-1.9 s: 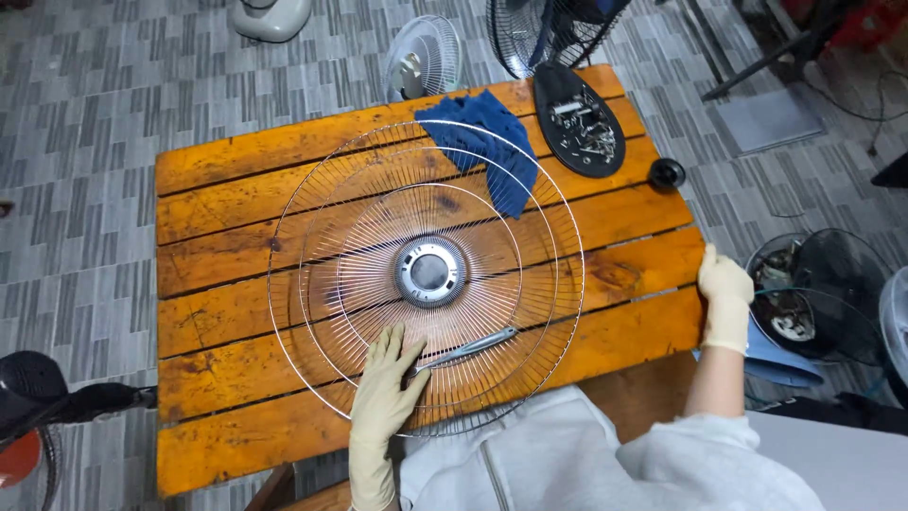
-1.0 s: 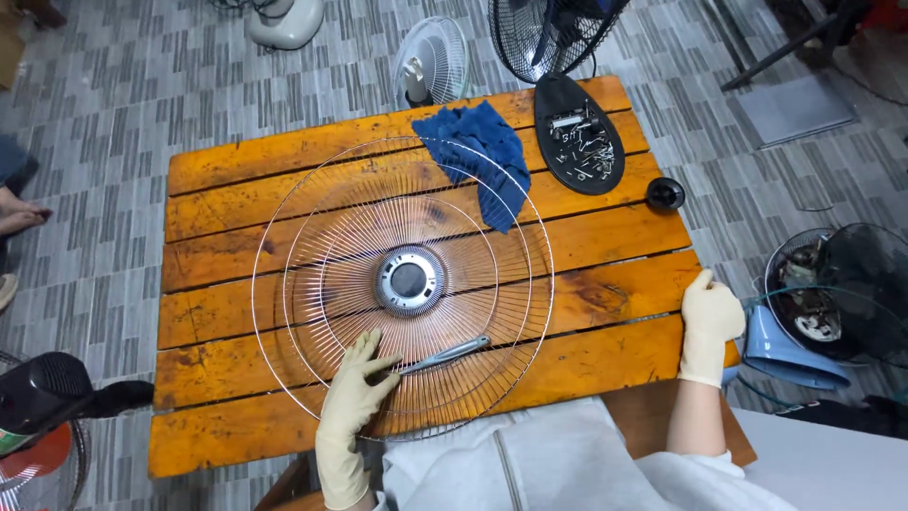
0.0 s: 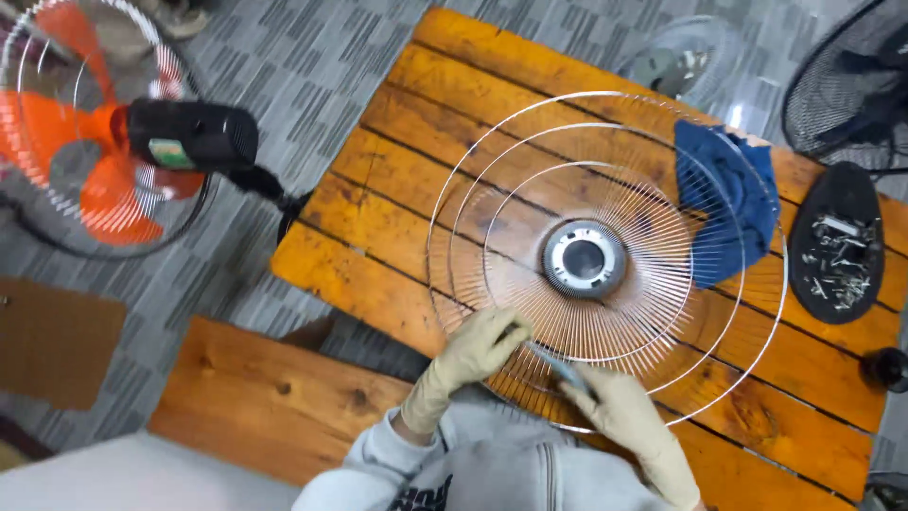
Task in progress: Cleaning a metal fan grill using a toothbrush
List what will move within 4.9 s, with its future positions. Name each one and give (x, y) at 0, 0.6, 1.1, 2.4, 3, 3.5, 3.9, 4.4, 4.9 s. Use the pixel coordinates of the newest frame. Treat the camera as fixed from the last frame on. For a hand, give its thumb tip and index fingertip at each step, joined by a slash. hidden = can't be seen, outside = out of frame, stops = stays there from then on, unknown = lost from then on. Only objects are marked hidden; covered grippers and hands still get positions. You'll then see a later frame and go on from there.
round metal wire fan grill: (583, 258) (587, 259) (589, 259) (601, 281) (606, 285) (604, 288) (603, 290) (599, 287) (590, 287)
blue-grey toothbrush: (559, 366) (566, 367) (569, 362) (588, 367) (598, 375) (613, 389) (645, 351) (644, 372) (644, 382)
left hand: (525, 331)/(527, 333) (522, 308)/(508, 279) (525, 323)/(513, 274) (533, 350)/(525, 289) (537, 347)/(527, 282) (530, 340)/(528, 278) (533, 339)/(529, 279) (527, 336)/(528, 280) (517, 331)/(519, 277)
right hand: (562, 392)/(563, 381) (590, 402)/(569, 361) (609, 403)/(570, 372) (621, 403)/(613, 392) (637, 402)/(599, 372) (649, 412)/(609, 382) (673, 372)/(638, 342) (673, 392)/(642, 369) (674, 405)/(662, 391)

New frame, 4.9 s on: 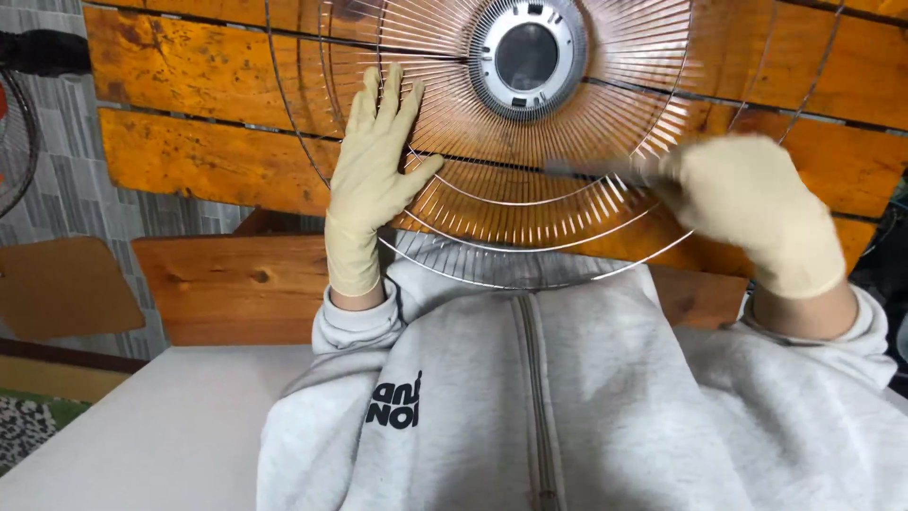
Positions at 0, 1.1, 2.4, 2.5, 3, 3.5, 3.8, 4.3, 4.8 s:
round metal wire fan grill: (526, 55) (507, 52) (503, 39) (503, 42) (513, 44) (514, 54) (516, 38) (521, 58) (515, 36)
blue-grey toothbrush: (617, 168) (548, 171) (547, 147) (547, 174) (547, 158) (559, 136) (559, 127) (587, 128) (547, 165)
left hand: (442, 157)/(420, 80) (459, 183)/(417, 89) (451, 172)/(410, 81) (449, 173)/(412, 79) (441, 169)/(404, 82) (471, 202)/(458, 139) (512, 244)/(490, 167) (468, 291)/(481, 175) (472, 262)/(506, 241)
right hand: (654, 188)/(641, 171) (619, 189)/(546, 166) (592, 178)/(554, 136) (598, 196)/(548, 163) (584, 195)/(577, 186) (602, 159)/(587, 148) (586, 149)/(562, 115) (629, 140)/(588, 125) (595, 171)/(608, 177)

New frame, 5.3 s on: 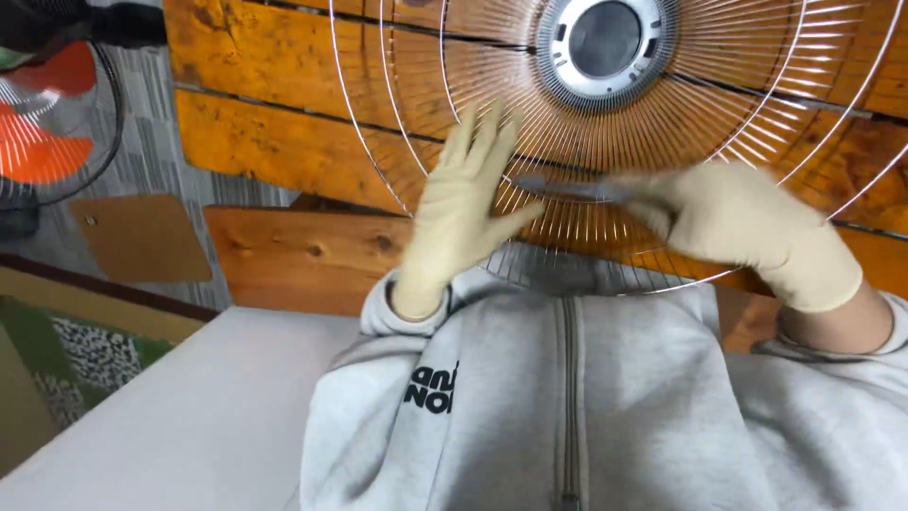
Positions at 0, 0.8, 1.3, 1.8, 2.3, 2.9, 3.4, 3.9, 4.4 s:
round metal wire fan grill: (604, 41) (602, 64) (604, 60) (606, 63) (618, 46) (614, 43) (617, 51) (603, 38) (610, 39)
blue-grey toothbrush: (585, 190) (634, 168) (675, 147) (669, 172) (674, 144) (672, 140) (673, 147) (669, 143) (656, 150)
left hand: (543, 206)/(518, 116) (538, 206)/(504, 120) (535, 206)/(509, 120) (526, 202)/(507, 117) (532, 177)/(519, 98) (531, 178)/(518, 98) (527, 180)/(519, 103) (556, 201)/(542, 128) (560, 201)/(547, 128)
right hand: (636, 209)/(605, 185) (678, 187)/(653, 153) (726, 163)/(713, 131) (713, 190)/(696, 160) (710, 157)/(701, 123) (709, 152)/(701, 121) (715, 161)/(712, 137) (707, 164)/(709, 135) (691, 181)/(698, 144)

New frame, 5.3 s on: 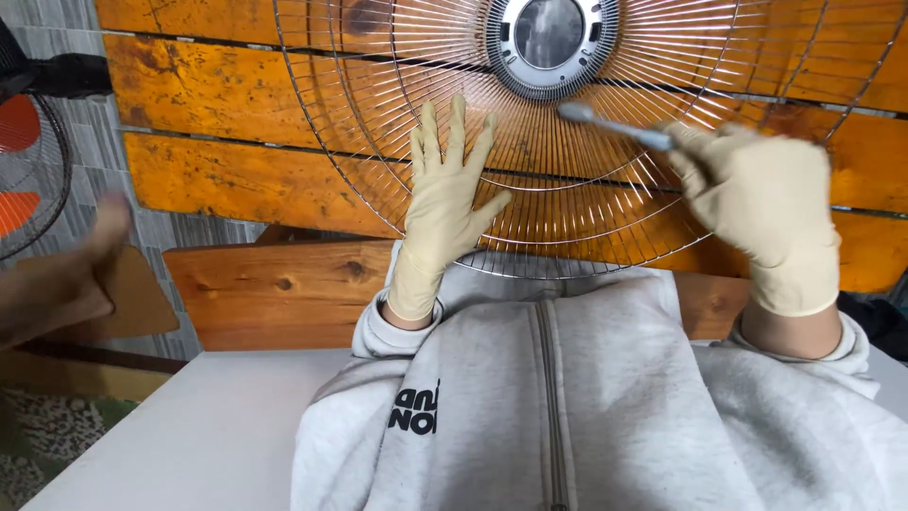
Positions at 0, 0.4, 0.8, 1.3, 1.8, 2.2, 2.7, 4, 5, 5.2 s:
round metal wire fan grill: (549, 33) (553, 32) (563, 53) (556, 50) (549, 44) (551, 44) (553, 41) (548, 41) (548, 60) (547, 64)
blue-grey toothbrush: (631, 131) (635, 141) (617, 205) (584, 141) (566, 178) (616, 129) (644, 152) (613, 139) (580, 183) (570, 177)
left hand: (511, 192)/(493, 118) (498, 184)/(486, 112) (471, 164)/(478, 102) (454, 164)/(478, 109) (462, 159)/(472, 109) (464, 170)/(476, 115) (471, 177)/(481, 115) (471, 177)/(481, 119) (445, 144)/(456, 128) (444, 153)/(438, 120)
right hand: (675, 155)/(675, 127) (669, 168)/(672, 145) (655, 220)/(654, 212) (622, 164)/(617, 135) (602, 202)/(591, 166) (655, 155)/(653, 124) (679, 172)/(687, 173) (654, 160)/(653, 149) (608, 196)/(613, 192) (600, 193)/(597, 184)

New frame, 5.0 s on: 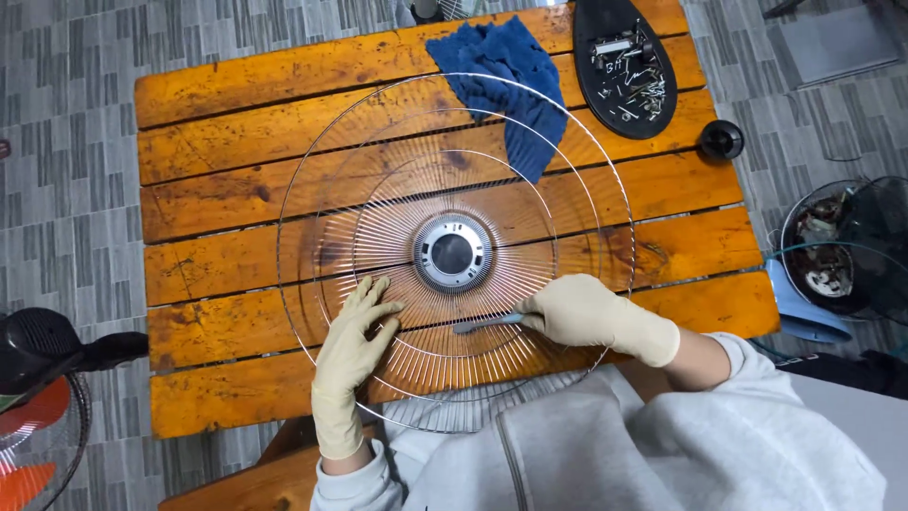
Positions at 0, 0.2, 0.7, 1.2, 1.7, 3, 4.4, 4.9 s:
round metal wire fan grill: (451, 253) (452, 255) (448, 249) (452, 247) (453, 244) (440, 245) (449, 241) (427, 253)
blue-grey toothbrush: (499, 321) (492, 319) (473, 309) (509, 320) (513, 282) (505, 303) (514, 292) (506, 299)
left hand: (398, 322)/(403, 309) (398, 329)/(390, 308) (460, 363)/(423, 316) (444, 348)/(427, 323) (432, 343)/(422, 354) (446, 349)/(415, 293) (430, 333)/(420, 286) (370, 312)/(369, 281)
right hand: (520, 324)/(527, 321) (516, 324)/(516, 319) (496, 315)/(492, 301) (527, 318)/(524, 314) (531, 287)/(550, 287) (529, 304)/(518, 300) (532, 301)/(523, 292) (527, 307)/(522, 302)

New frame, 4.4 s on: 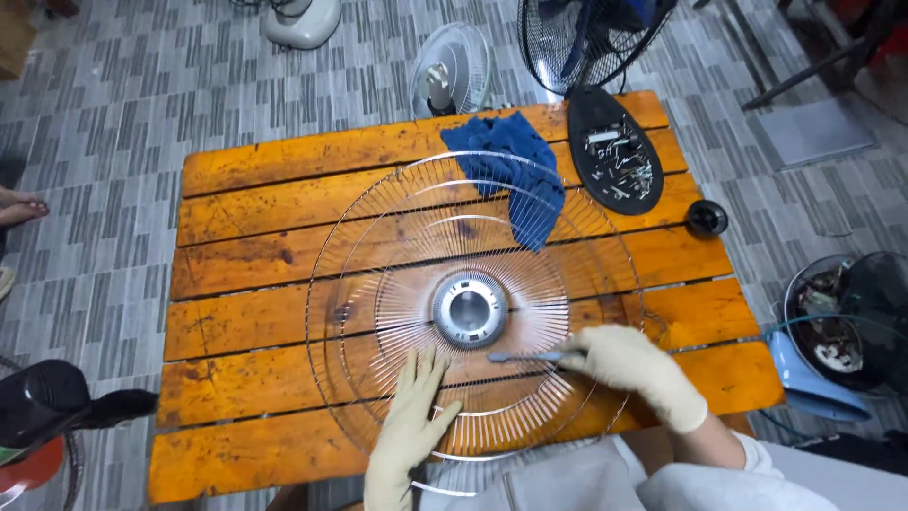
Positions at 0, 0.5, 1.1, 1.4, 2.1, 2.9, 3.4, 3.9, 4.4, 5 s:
round metal wire fan grill: (470, 309) (450, 323) (436, 293) (443, 297) stops
blue-grey toothbrush: (538, 356) (530, 363) (489, 376) (515, 318) (506, 318) (501, 385) (501, 344) (490, 346) (498, 340) (498, 341)
left hand: (458, 402)/(446, 355) (401, 383)/(397, 353) (448, 409)/(422, 367) (439, 405)/(418, 365) (427, 398)/(416, 360) (430, 396)/(418, 360) (433, 396)/(418, 360) (125, 374)/(81, 383) (158, 395)/(168, 429) (178, 394)/(184, 421)
right hand: (557, 364)/(546, 356) (552, 370)/(545, 366) (508, 382)/(507, 372) (531, 329)/(534, 322) (528, 321)/(531, 310) (525, 387)/(533, 385) (520, 346)/(526, 344) (511, 349)/(513, 348) (519, 342)/(518, 341) (520, 342)/(521, 343)

